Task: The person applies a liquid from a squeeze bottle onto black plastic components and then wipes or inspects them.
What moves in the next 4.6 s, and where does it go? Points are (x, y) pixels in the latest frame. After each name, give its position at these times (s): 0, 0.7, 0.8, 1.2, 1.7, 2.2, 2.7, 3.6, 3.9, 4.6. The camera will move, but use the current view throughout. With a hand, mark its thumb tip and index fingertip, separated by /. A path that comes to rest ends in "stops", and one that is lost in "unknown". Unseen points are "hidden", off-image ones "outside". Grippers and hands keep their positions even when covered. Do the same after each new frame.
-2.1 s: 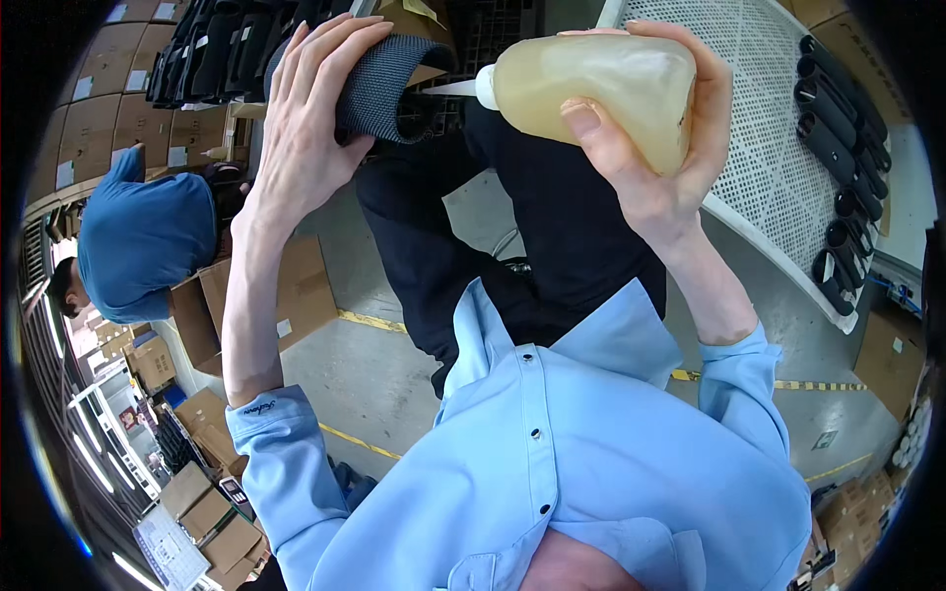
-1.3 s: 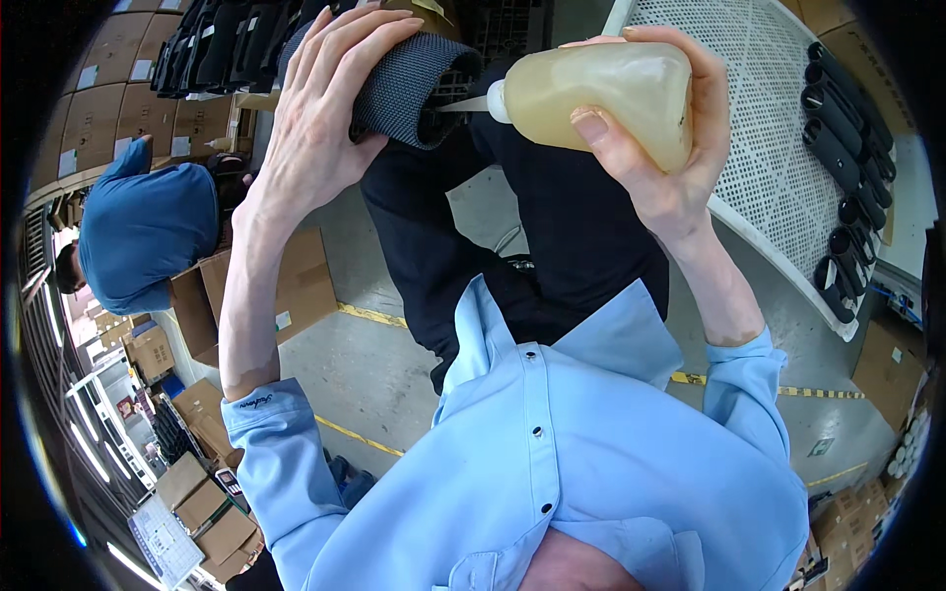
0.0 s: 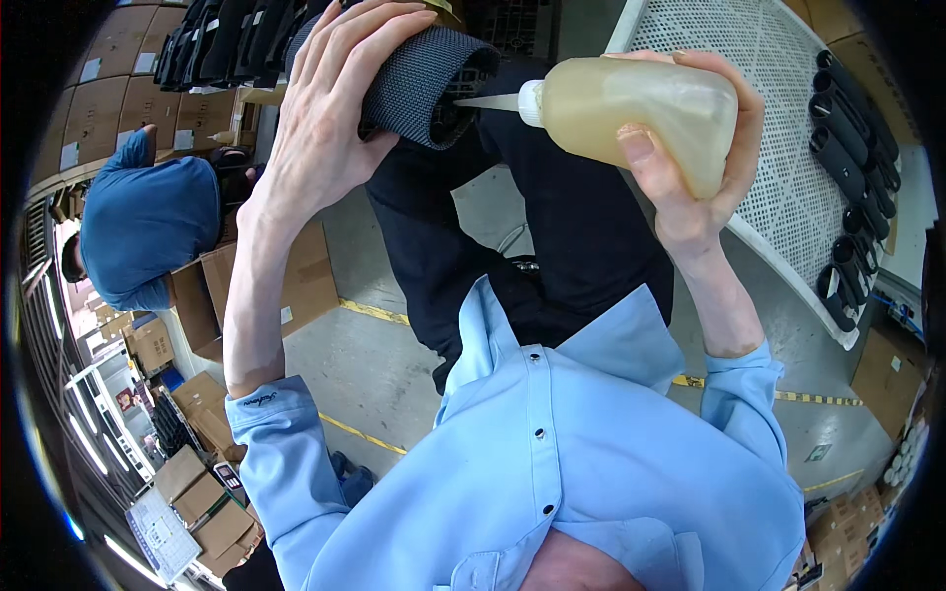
squeeze bottle of yellowish liquid: (636, 112) (629, 113) (630, 113) (648, 91) (622, 102) (695, 120) (723, 160) (628, 156) (777, 165) (770, 150)
black fabric-covered speaker shell: (396, 81) (399, 80) (400, 81) (398, 80) (397, 85) (390, 68) (403, 70) (407, 86) (391, 80) (285, 83)
left hand: (384, 85)/(420, 21) (385, 84)/(419, 22) (381, 83)/(411, 24) (388, 78)/(407, 19) (384, 86)/(409, 21) (387, 72)/(393, 10) (399, 96)/(426, 15) (407, 116)/(445, 29) (400, 111)/(426, 21) (310, 105)/(285, 36)
right hand: (616, 137)/(677, 40) (619, 140)/(681, 47) (615, 137)/(674, 45) (651, 93)/(676, 31) (632, 102)/(658, 38) (736, 118)/(665, 81) (754, 167)/(736, 107) (597, 187)/(684, 106) (800, 185)/(776, 124) (779, 152)/(755, 120)

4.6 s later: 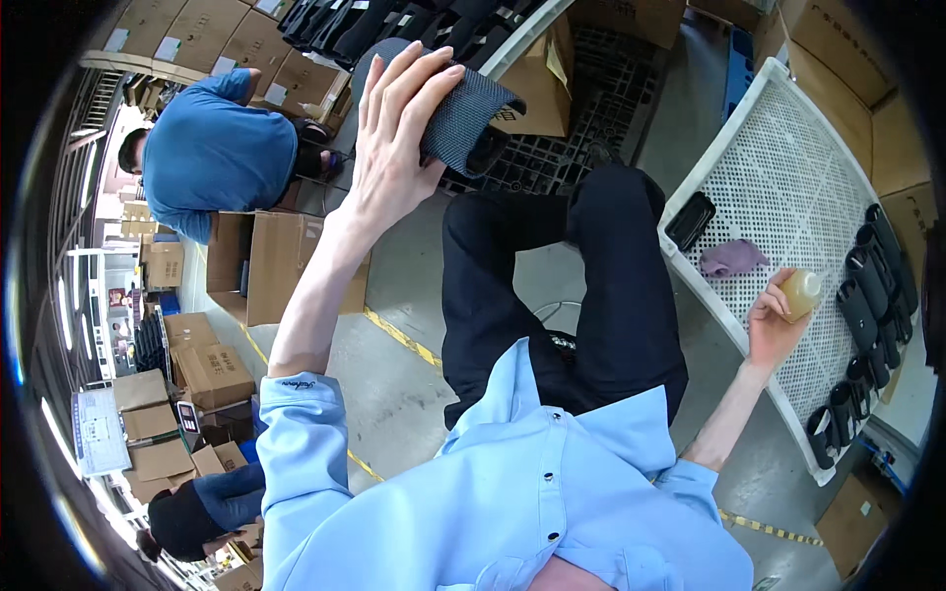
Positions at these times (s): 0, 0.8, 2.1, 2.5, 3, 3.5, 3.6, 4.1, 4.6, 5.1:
black fabric-covered speaker shell: (436, 108) (397, 77) (476, 172) (489, 176) (410, 60) outside outside outside hidden hidden
left hand: (443, 135)/(461, 70) (409, 103)/(421, 34) (427, 127)/(504, 117) (431, 186)/(452, 142) (408, 119)/(358, 69) outside outside outside outside (503, 195)/(493, 213)
right hand: (807, 298)/(795, 266) (803, 290)/(793, 266) (560, 223)/(535, 209) (513, 189)/(498, 186) (437, 104)/(448, 80) (488, 94)/(502, 57) (485, 98)/(499, 63) (472, 112)/(482, 78) (466, 92)/(478, 92) (791, 217)/(803, 213)

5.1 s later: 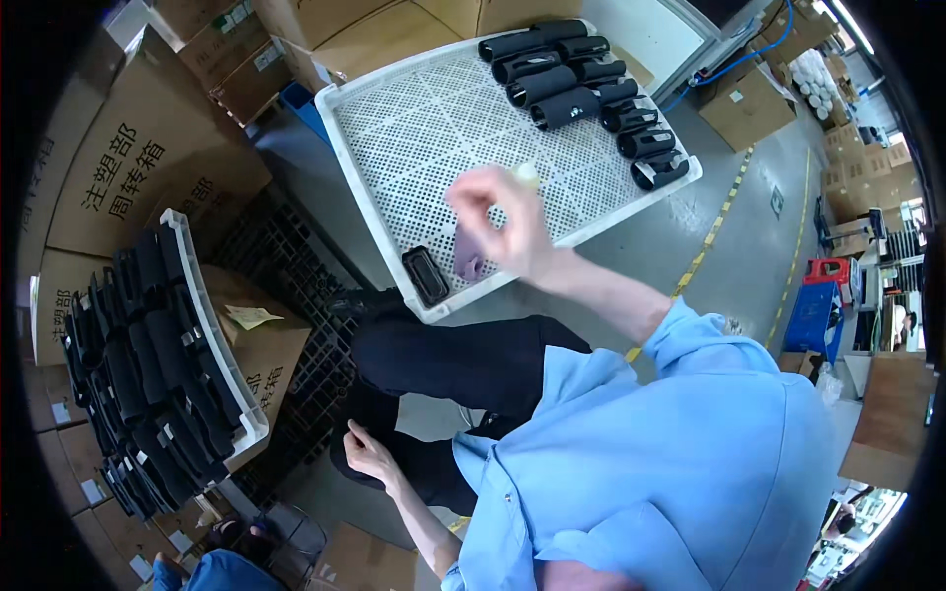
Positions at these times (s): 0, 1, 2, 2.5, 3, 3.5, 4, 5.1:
black fabric-covered speaker shell: (566, 108) (556, 134) (338, 484) (320, 473) (320, 489) (332, 478) (356, 454) (322, 510)
left hand: (350, 425)/(363, 436) (375, 430)/(340, 419) (359, 442)/(280, 460) (333, 439)/(265, 452) (325, 443)/(266, 475) (335, 437)/(304, 454) (368, 436)/(336, 418) (326, 450)/(267, 508)
right hand: (451, 209)/(452, 197) (610, 141)/(589, 141) (427, 364)/(402, 358) (425, 381)/(405, 386) (376, 424)/(345, 424) (373, 436)/(374, 440) (387, 421)/(384, 436) (423, 455)/(401, 452)

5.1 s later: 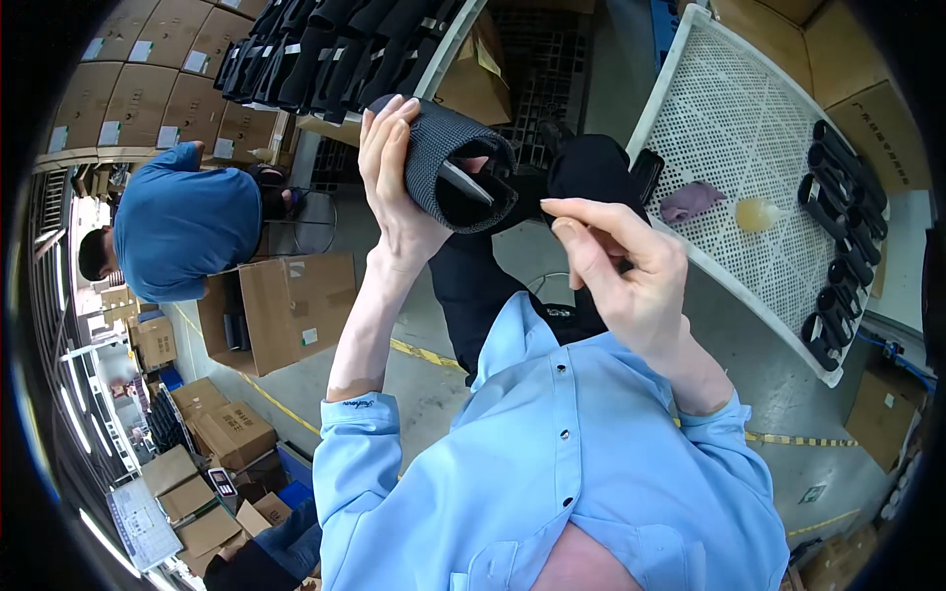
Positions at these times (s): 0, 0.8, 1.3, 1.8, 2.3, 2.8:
black fabric-covered speaker shell: (443, 163) (462, 165) (420, 152) (442, 145) (419, 139) (411, 126)
left hand: (478, 156)/(403, 113) (492, 161)/(441, 124) (472, 148)/(350, 107) (483, 141)/(381, 95) (460, 136)/(356, 97) (452, 124)/(349, 79)
right hand: (561, 229)/(551, 206) (507, 218)/(504, 201) (536, 230)/(524, 195) (560, 231)/(546, 208) (552, 234)/(541, 212) (551, 236)/(540, 213)

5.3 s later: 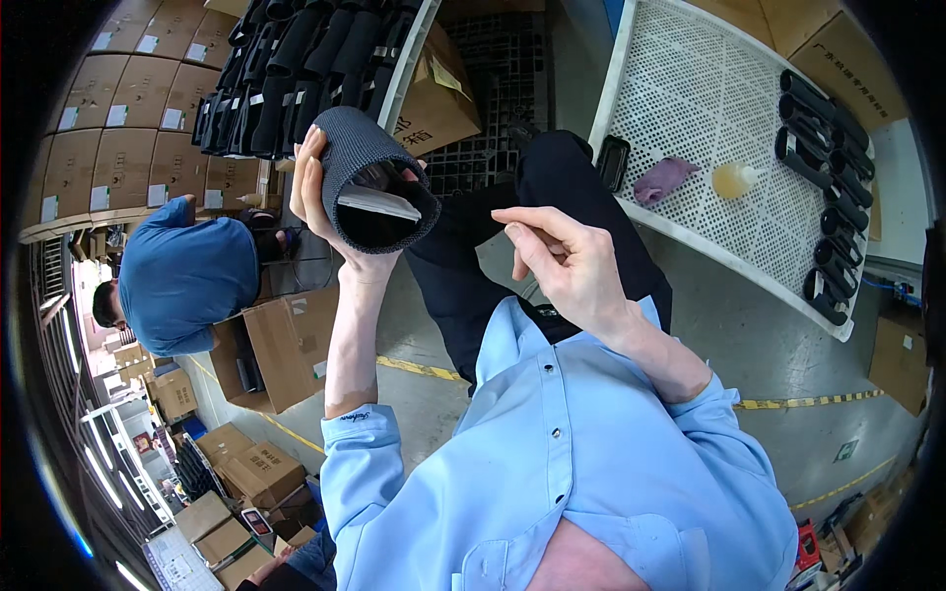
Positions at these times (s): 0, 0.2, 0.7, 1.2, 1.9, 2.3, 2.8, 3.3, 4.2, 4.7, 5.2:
black fabric-covered speaker shell: hidden (378, 180) (355, 154) (433, 186) (486, 152) (472, 163) (450, 182) (455, 194) (437, 186) (443, 192) (436, 186)
right hand: (514, 240)/(499, 221) (513, 240)/(498, 221) (522, 211)/(508, 186) (480, 153)/(458, 92) (519, 216)/(509, 133) (507, 236)/(508, 162) (519, 195)/(512, 131) (496, 183)/(483, 170) (450, 163)/(455, 160) (453, 159)/(462, 158) (462, 149)/(479, 144)

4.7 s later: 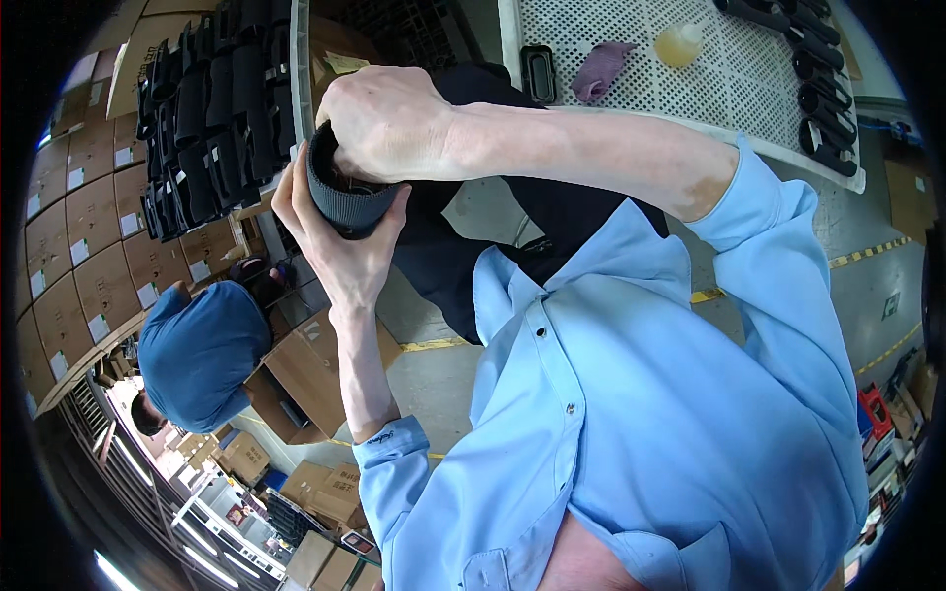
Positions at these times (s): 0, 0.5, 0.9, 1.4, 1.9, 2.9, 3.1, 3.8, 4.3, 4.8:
black fabric-covered speaker shell: (352, 183) (342, 181) (336, 181) (325, 191) (357, 191) (389, 189) (374, 169) (270, 153) (209, 211) (224, 193)
left hand: (405, 190)/(306, 146) (408, 196)/(323, 150) (392, 197)/(305, 157) (387, 224)/(300, 161) (417, 229)/(327, 151) (428, 227)/(360, 137) (405, 212)/(320, 138) (221, 229)/(240, 163) (163, 263)/(189, 185) (174, 248)/(204, 172)
right hand: (347, 147)/(358, 141) (347, 134)/(365, 120) (347, 152)/(350, 124) (398, 137)/(382, 124) (380, 143)/(367, 147) (410, 154)/(424, 145) (399, 148)/(409, 142) (312, 140)/(313, 159) (355, 217)/(346, 218) (366, 218)/(363, 222)

